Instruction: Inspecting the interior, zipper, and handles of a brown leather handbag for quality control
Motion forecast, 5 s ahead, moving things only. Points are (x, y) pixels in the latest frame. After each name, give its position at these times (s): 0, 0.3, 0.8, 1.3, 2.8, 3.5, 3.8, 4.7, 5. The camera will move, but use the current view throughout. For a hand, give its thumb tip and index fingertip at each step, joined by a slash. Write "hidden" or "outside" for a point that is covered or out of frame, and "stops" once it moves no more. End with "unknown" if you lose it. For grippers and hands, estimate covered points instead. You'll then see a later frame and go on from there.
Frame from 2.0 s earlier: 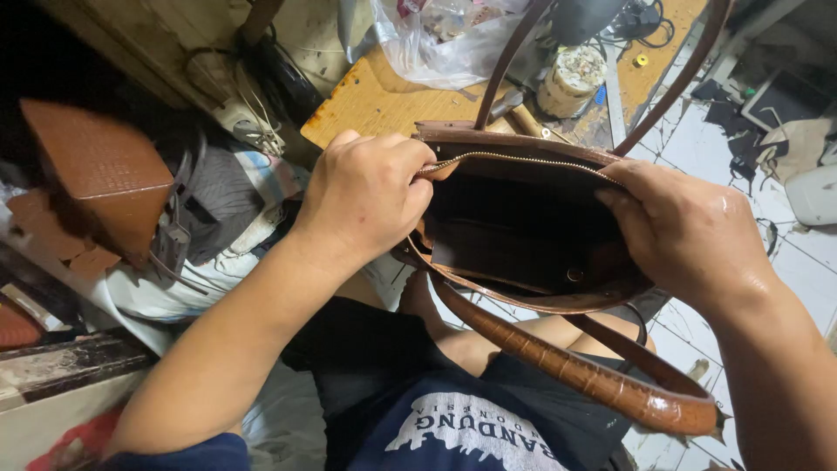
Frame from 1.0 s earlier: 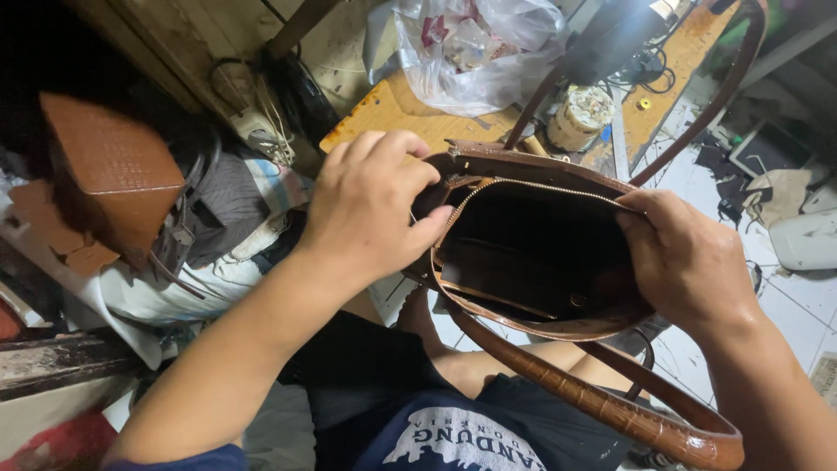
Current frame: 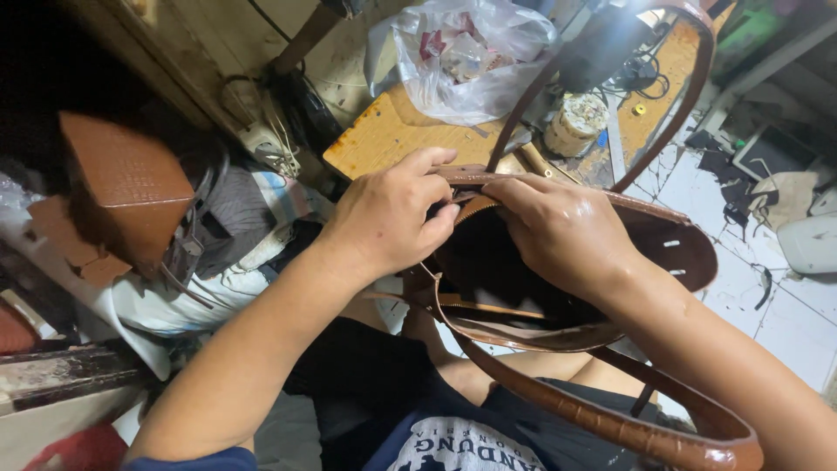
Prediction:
brown leather handbag: (549, 262) (537, 261) (535, 261) (542, 265) (551, 267) (552, 267) (555, 268) (561, 274) (562, 277)
left hand: (447, 206)/(438, 207) (418, 207)/(427, 180) (426, 203)/(447, 215) (462, 225)/(464, 211) (444, 204)/(437, 205) (427, 201)/(429, 190) (429, 199)/(430, 191) (434, 200)/(437, 198) (435, 198)/(435, 196)
right hand: (513, 214)/(492, 186) (518, 219)/(502, 190) (506, 237)/(492, 213) (523, 229)/(510, 198) (497, 194)/(488, 182) (496, 251)/(476, 206) (488, 218)/(496, 215) (483, 187)/(482, 180) (481, 191)/(474, 181)

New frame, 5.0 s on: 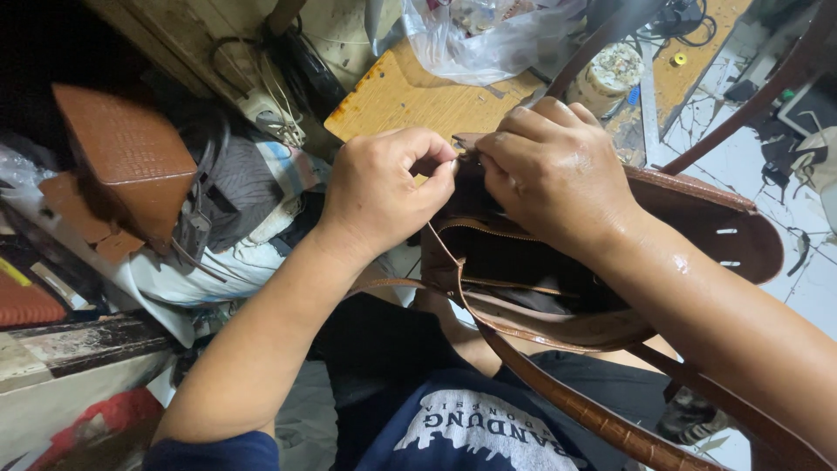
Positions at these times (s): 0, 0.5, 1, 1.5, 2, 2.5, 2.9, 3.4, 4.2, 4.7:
left hand: (442, 164)/(443, 162) (444, 165)/(458, 147) (452, 159)/(447, 163) (441, 158)/(437, 162) (447, 157)/(442, 155) (446, 159)/(437, 158) (449, 158)/(442, 151) (439, 171)/(451, 157) (449, 157)/(447, 123) (497, 238)/(523, 215)
right hand: (494, 156)/(486, 145) (493, 158)/(491, 154) (492, 164)/(501, 163) (517, 191)/(521, 189) (535, 222)/(507, 192) (533, 218)/(492, 188) (525, 231)/(487, 202) (523, 229)/(494, 201) (529, 237)/(516, 223) (690, 218)/(677, 202)

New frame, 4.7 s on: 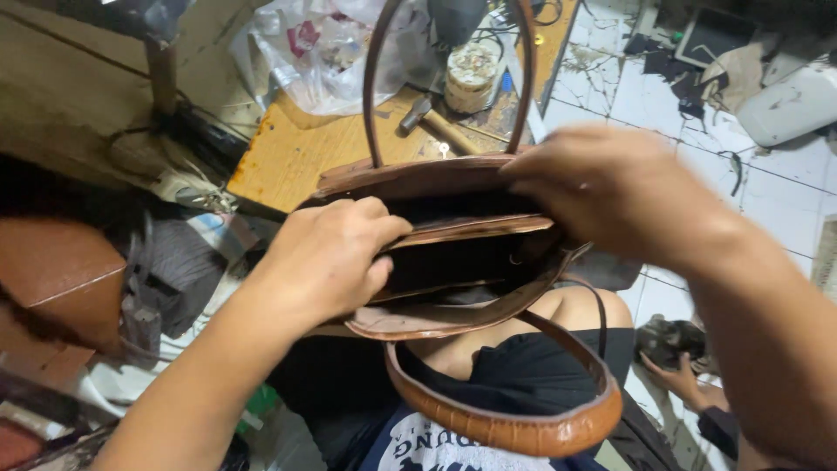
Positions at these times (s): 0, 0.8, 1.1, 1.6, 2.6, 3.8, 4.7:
brown leather handbag: (451, 246) (461, 255) (464, 257) (464, 259) (461, 252) (461, 250) (443, 245)
left hand: (381, 258)/(401, 229) (583, 157)/(571, 160) (579, 163)/(575, 161) (580, 163)/(574, 167) (588, 180)/(576, 177) (376, 277)/(378, 260) (356, 206)/(359, 194)
right hand: (528, 187)/(510, 177) (604, 193)/(597, 174) (605, 191)/(600, 176) (604, 186)/(600, 178) (606, 202)/(588, 175) (501, 285)/(495, 234) (512, 197)/(495, 180)

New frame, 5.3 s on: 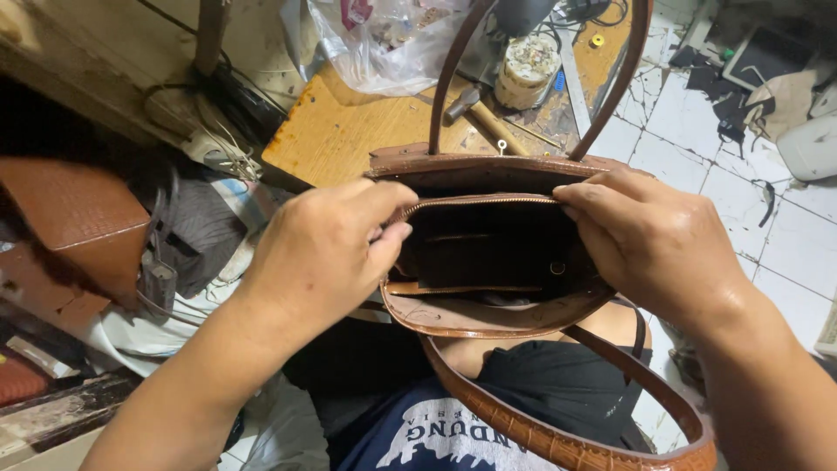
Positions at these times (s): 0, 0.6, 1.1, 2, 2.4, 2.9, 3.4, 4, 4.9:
brown leather handbag: (497, 246) (485, 249) (500, 249) (491, 245) (496, 249) (510, 247) (519, 250) (535, 260) (534, 249)
left hand: (395, 229)/(406, 208) (337, 174)/(358, 148) (493, 296)/(497, 241) (398, 377)/(446, 324) (432, 350)/(444, 322) (425, 359)/(439, 304) (385, 236)/(383, 202) (496, 129)/(494, 8) (598, 383)/(588, 338)
right hand: (580, 208)/(565, 190) (577, 207)/(566, 191) (570, 204)/(561, 191) (569, 223)/(556, 210) (566, 241)/(550, 222) (656, 260)/(650, 236) (692, 253)/(692, 226) (621, 437)/(624, 335) unknown

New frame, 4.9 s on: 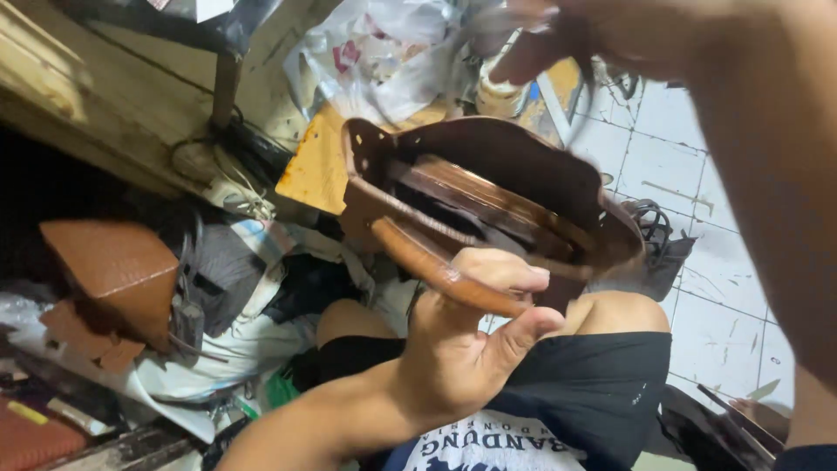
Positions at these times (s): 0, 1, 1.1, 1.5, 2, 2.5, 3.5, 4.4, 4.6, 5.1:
brown leather handbag: (481, 216) (461, 241) (461, 241) (464, 249) (465, 262) (466, 269) (454, 260) (450, 241) stops
left hand: (551, 322)/(534, 282) (523, 419)/(550, 411) (522, 420)/(540, 415) (522, 418)/(557, 417) (526, 386)/(550, 387) (485, 306)/(479, 295) (506, 300)/(497, 302) (514, 309)/(536, 278) (490, 349)/(510, 292) (341, 246)/(341, 230)

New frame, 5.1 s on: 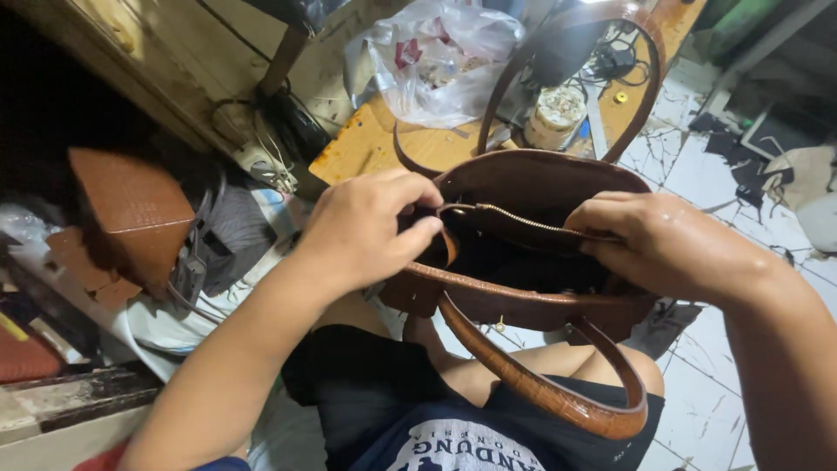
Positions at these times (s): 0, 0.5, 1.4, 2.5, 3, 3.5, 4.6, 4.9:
brown leather handbag: (523, 242) (535, 252) (529, 249) (538, 245) (538, 248) (547, 249) (544, 250) (535, 250)
left hand: (425, 221)/(427, 207) (431, 203)/(430, 194) (436, 209)/(427, 195) (432, 197)/(425, 193) (430, 199)/(424, 195) stops
right hand: (598, 252)/(573, 237) (597, 230)/(581, 210) (600, 253)/(580, 225) (631, 246)/(625, 217) (640, 233)/(644, 223) (638, 237)/(659, 245) (638, 220)/(635, 218) (609, 241)/(608, 185)

